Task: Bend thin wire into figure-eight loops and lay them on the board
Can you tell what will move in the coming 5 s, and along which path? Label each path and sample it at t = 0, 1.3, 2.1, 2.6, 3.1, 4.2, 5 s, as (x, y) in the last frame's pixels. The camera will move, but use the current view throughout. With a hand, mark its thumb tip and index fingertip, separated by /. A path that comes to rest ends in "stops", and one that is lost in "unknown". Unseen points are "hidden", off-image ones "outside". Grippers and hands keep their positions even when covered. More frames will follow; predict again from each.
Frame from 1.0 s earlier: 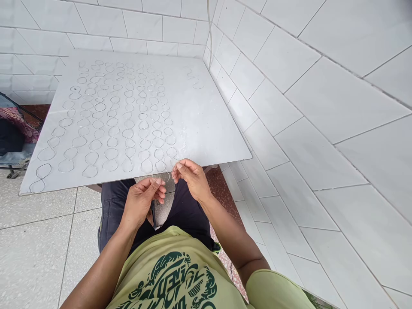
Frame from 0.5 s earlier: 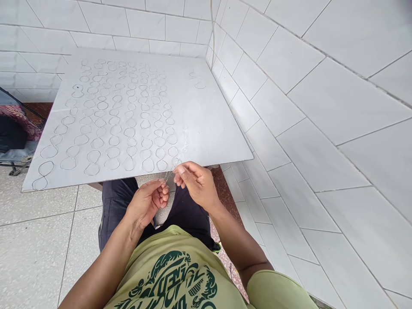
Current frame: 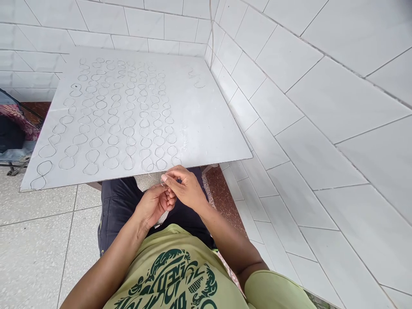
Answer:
thin silver wire: (164, 184) (165, 178) (155, 187) (151, 192) (152, 188) (151, 185) (160, 191)
left hand: (173, 187)/(170, 193) (157, 173)/(162, 179) (151, 179)/(151, 185) (147, 180)/(146, 190) (153, 177)/(155, 186) (150, 172)/(151, 180) (147, 169)/(149, 178)
right hand: (163, 176)/(164, 182) (174, 194)/(166, 194) (169, 205)/(160, 208) (165, 210)/(158, 205) (149, 194)/(161, 194) (166, 196)/(153, 194) (176, 182)/(172, 181)

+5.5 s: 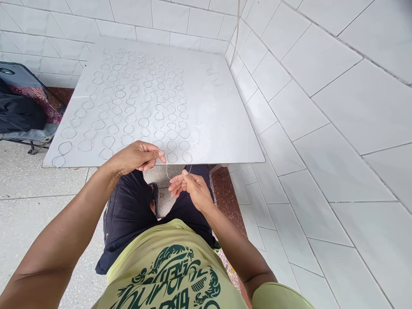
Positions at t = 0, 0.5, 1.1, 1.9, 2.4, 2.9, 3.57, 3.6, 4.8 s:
thin silver wire: (176, 177) (181, 169) (179, 168) (180, 166) (176, 166) (175, 178) (173, 180) (173, 180) (179, 180)
left hand: (165, 154)/(165, 162) (163, 149)/(163, 148) (171, 165)/(173, 168) (172, 170)/(175, 170) (169, 168)/(170, 167) (168, 168)/(170, 169) (168, 168)/(170, 171) (168, 169)/(170, 171) (175, 175)/(176, 174)
right hand: (185, 170)/(172, 182) (188, 165)/(183, 177) (180, 166)/(176, 180) (184, 161)/(188, 177) (179, 163)/(182, 180) (181, 167)/(181, 184) (180, 168)/(179, 185) (180, 168)/(179, 185) (183, 173)/(181, 186)

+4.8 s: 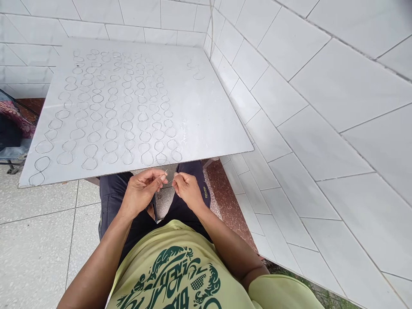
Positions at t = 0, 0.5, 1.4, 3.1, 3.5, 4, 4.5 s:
thin silver wire: (171, 181) (167, 183) (200, 134) (208, 89) hidden hidden hidden
thin silver wire: hidden hidden hidden hidden hidden (158, 76) (175, 78)
left hand: (165, 177)/(167, 176) (161, 174)/(163, 173) (152, 189)/(153, 189) unknown
right hand: (174, 173)/(174, 187) (174, 174)/(175, 186) (205, 130)/(206, 139) (208, 86)/(209, 90) (180, 90)/(179, 89) (164, 80)/(157, 75) (177, 79)/(175, 77)

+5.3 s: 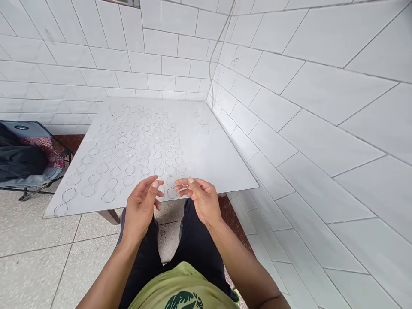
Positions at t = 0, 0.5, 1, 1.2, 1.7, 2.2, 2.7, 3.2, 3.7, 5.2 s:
thin silver wire: (173, 186) (170, 200) (174, 205) (174, 206) (173, 209) (178, 202) (178, 209) (181, 210) (179, 213) (180, 207)
left hand: (158, 183)/(159, 178) (162, 188)/(166, 190) (174, 205)/(172, 207) (172, 206)/(169, 205) (168, 203)/(166, 205) (170, 213)/(173, 214) (174, 219)/(176, 226) (176, 217)/(178, 222) (174, 210)/(173, 202) (178, 211)/(180, 212)
right hand: (190, 178)/(180, 183) (170, 204)/(166, 209) (178, 199)/(175, 202) (180, 197)/(179, 205) (186, 195)/(181, 203) (183, 195)/(177, 187) (179, 202)/(187, 208) (184, 203)/(183, 204) (183, 201)/(184, 211) (183, 195)/(181, 204)

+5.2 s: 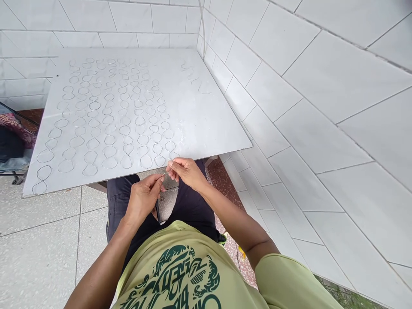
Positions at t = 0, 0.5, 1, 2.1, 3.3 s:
thin silver wire: (166, 174) (165, 173) (164, 176) (159, 185) (157, 197)
left hand: (164, 179)/(167, 179) (161, 180)/(163, 175) (162, 187)/(165, 183) (155, 176)/(159, 180) (154, 161)/(156, 169)
right hand: (168, 162)/(167, 172) (168, 167)/(162, 160) (169, 168)/(159, 169) (167, 177)/(166, 179) (168, 184)/(168, 193)

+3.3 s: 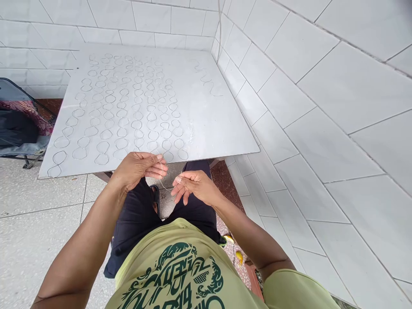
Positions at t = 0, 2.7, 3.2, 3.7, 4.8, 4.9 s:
thin silver wire: (167, 187) hidden hidden (184, 62) stops
thin silver wire: hidden hidden (158, 69) (180, 89) (200, 129) (202, 129)

